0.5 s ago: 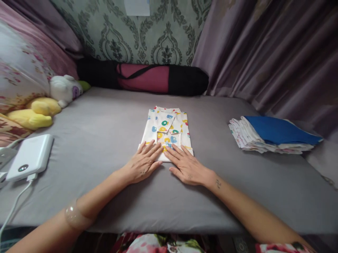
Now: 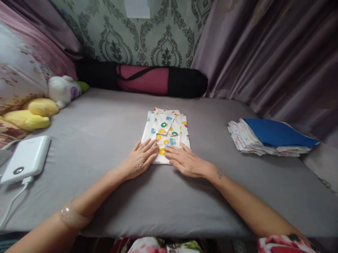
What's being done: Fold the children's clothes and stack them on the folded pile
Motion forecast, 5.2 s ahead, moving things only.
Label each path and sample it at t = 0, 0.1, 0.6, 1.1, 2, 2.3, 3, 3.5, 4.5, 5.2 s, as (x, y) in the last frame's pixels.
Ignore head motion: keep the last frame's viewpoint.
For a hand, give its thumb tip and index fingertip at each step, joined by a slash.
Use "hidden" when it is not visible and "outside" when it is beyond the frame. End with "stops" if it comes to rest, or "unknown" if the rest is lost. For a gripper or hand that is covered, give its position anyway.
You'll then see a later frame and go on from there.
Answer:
white children's shirt with colorful print: (166, 138) (166, 137) (163, 137) (162, 135) (164, 137) (163, 138) (165, 137) (165, 138) (166, 136) (166, 147)
left hand: (157, 158)/(161, 148) (157, 157)/(160, 146) (134, 140)/(138, 135) (129, 140)/(132, 140) (139, 148)/(138, 149) (132, 143)/(134, 145) (153, 157)/(157, 145) (146, 163)/(152, 160) (137, 153)/(149, 147) (141, 146)/(143, 147)
right hand: (170, 163)/(161, 154) (169, 160)/(160, 151) (161, 160)/(150, 151) (149, 152)/(144, 152) (146, 146)/(146, 145) (139, 161)/(135, 149) (167, 158)/(159, 147) (185, 166)/(179, 156) (199, 156)/(183, 148) (194, 146)/(189, 146)

